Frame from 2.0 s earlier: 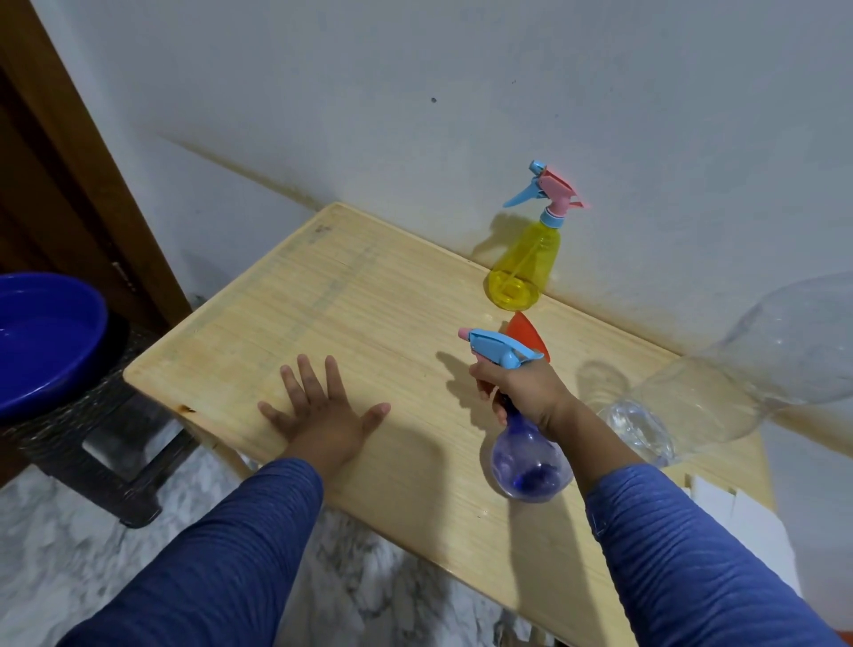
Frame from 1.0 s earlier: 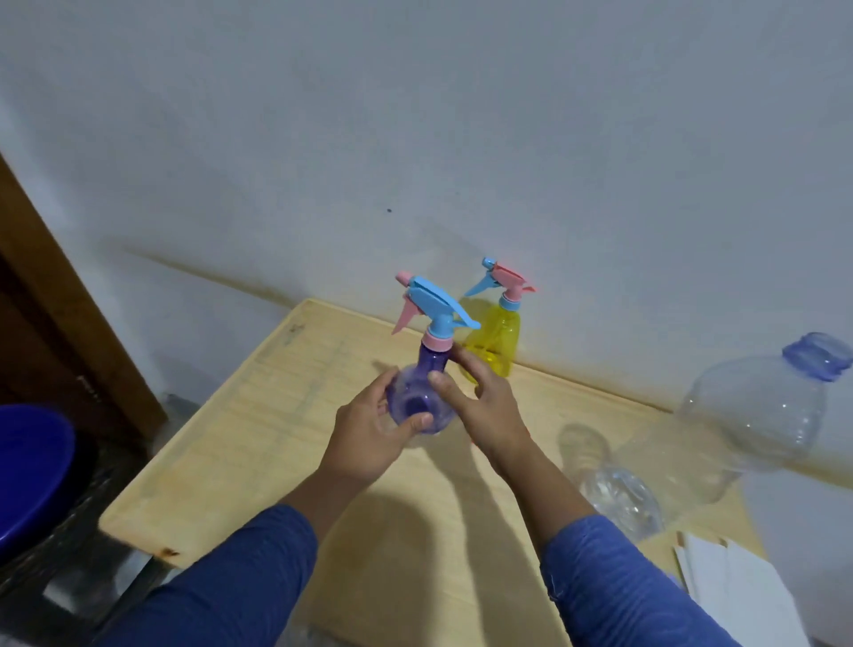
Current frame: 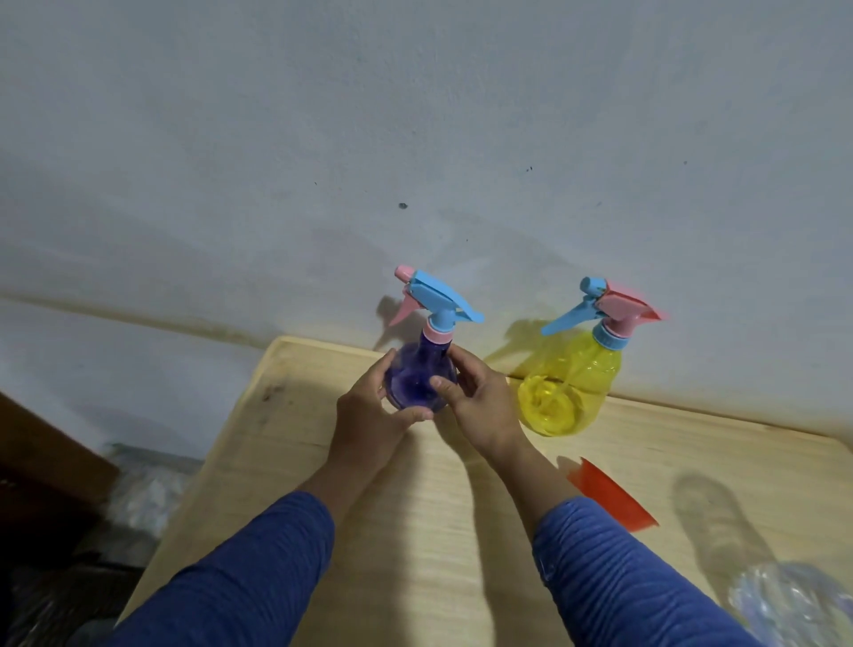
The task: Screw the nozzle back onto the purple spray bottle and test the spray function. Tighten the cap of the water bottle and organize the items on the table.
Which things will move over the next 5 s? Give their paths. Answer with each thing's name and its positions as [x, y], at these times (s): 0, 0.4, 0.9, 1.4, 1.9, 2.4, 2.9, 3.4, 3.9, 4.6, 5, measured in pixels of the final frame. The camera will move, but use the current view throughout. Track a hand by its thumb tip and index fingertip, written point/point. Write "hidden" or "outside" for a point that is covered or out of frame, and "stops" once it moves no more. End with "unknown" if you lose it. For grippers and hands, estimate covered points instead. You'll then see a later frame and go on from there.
clear plastic water bottle: [806, 600] [806, 600] [806, 600] [806, 600] [806, 600] [806, 600] [782, 457] [755, 459] [765, 459] stops
left hand: [434, 417]/[400, 350] [428, 412]/[392, 354] [402, 433]/[376, 421] [513, 470]/[488, 436] outside outside outside outside outside outside outside
right hand: [436, 386]/[438, 345] [430, 382]/[432, 341] [472, 422]/[492, 413] [692, 460]/[674, 426] outside outside outside outside outside outside outside

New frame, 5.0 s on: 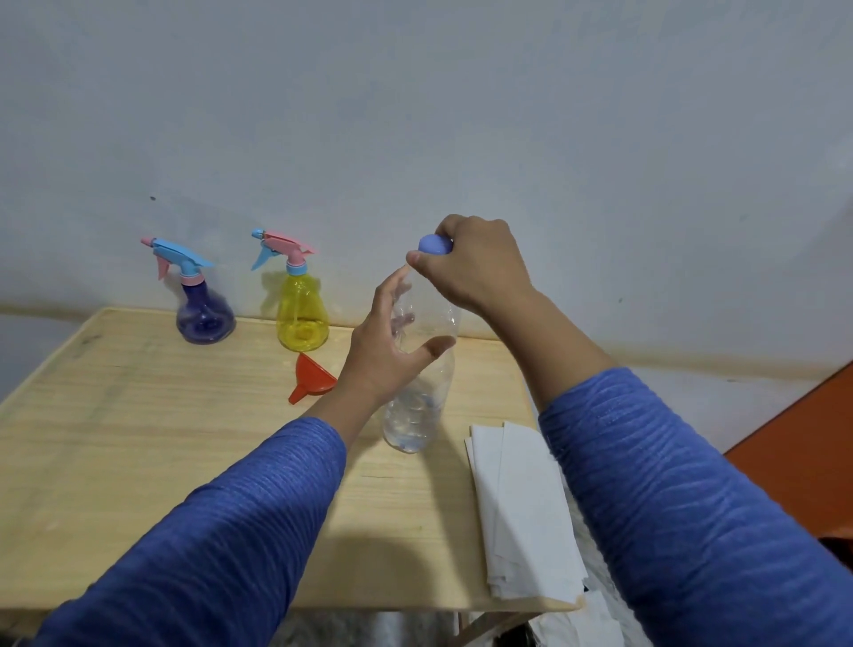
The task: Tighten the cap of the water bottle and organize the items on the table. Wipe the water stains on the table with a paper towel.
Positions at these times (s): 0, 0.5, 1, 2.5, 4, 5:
clear plastic water bottle: [425, 344] [425, 341] [431, 333] [448, 255] [439, 270] [439, 270]
blue bottle cap: [435, 245] [440, 248] [442, 247] [463, 179] stops
red funnel: [311, 378] [311, 378] [314, 376] [384, 326] [370, 339] [370, 339]
left hand: [455, 338]/[408, 267] [396, 382]/[339, 307] [339, 395]/[295, 349] [397, 342]/[369, 310] [387, 368]/[376, 362] [490, 492]/[508, 479]
right hand: [414, 248]/[434, 252] [395, 366]/[474, 305] [377, 392]/[457, 340] [410, 304]/[464, 259] [481, 398]/[493, 403] [490, 535]/[520, 516]

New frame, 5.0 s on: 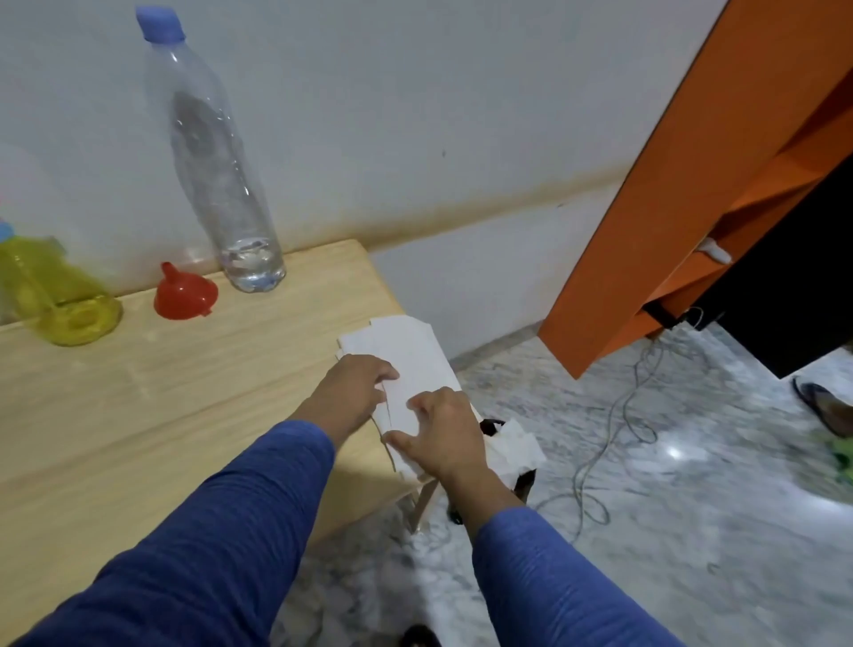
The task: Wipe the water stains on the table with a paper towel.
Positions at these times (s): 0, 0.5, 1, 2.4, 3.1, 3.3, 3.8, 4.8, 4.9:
white paper towel: [404, 380] [404, 382] [257, 270] [94, 367] outside outside outside [218, 448] [189, 468]
left hand: [376, 393]/[391, 372] [374, 363]/[386, 371] [224, 271]/[225, 269] [124, 384]/[95, 350] outside outside outside [229, 465]/[221, 423] [203, 485]/[194, 439]
right hand: [386, 431]/[411, 400] [408, 362]/[411, 379] [317, 272]/[304, 266] [136, 383]/[147, 345] outside outside outside [258, 462]/[261, 417] [230, 481]/[235, 434]

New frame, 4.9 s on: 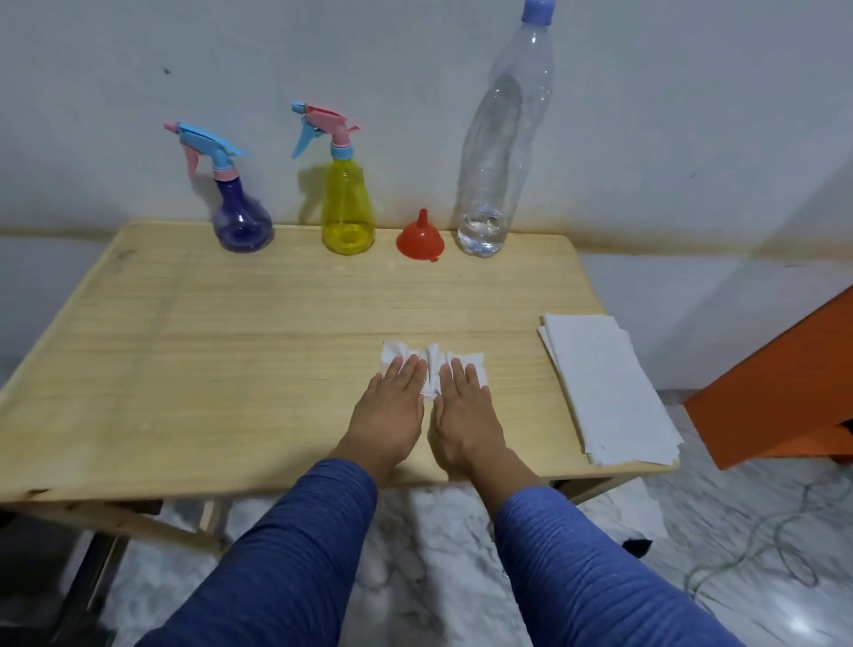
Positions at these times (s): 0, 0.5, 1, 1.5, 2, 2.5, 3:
white paper towel: [433, 367] [207, 410] [187, 444] [355, 454] [613, 394] outside [775, 483]
left hand: [419, 390]/[418, 352] [183, 440]/[190, 394] [166, 474]/[169, 422] [335, 466]/[335, 467] [591, 374]/[575, 372] outside/[834, 330] [759, 462]/[752, 465]
right hand: [440, 396]/[448, 361] [215, 442]/[231, 398] [202, 481]/[215, 431] [387, 474]/[379, 449] [643, 383]/[641, 392] outside [800, 482]/[794, 489]

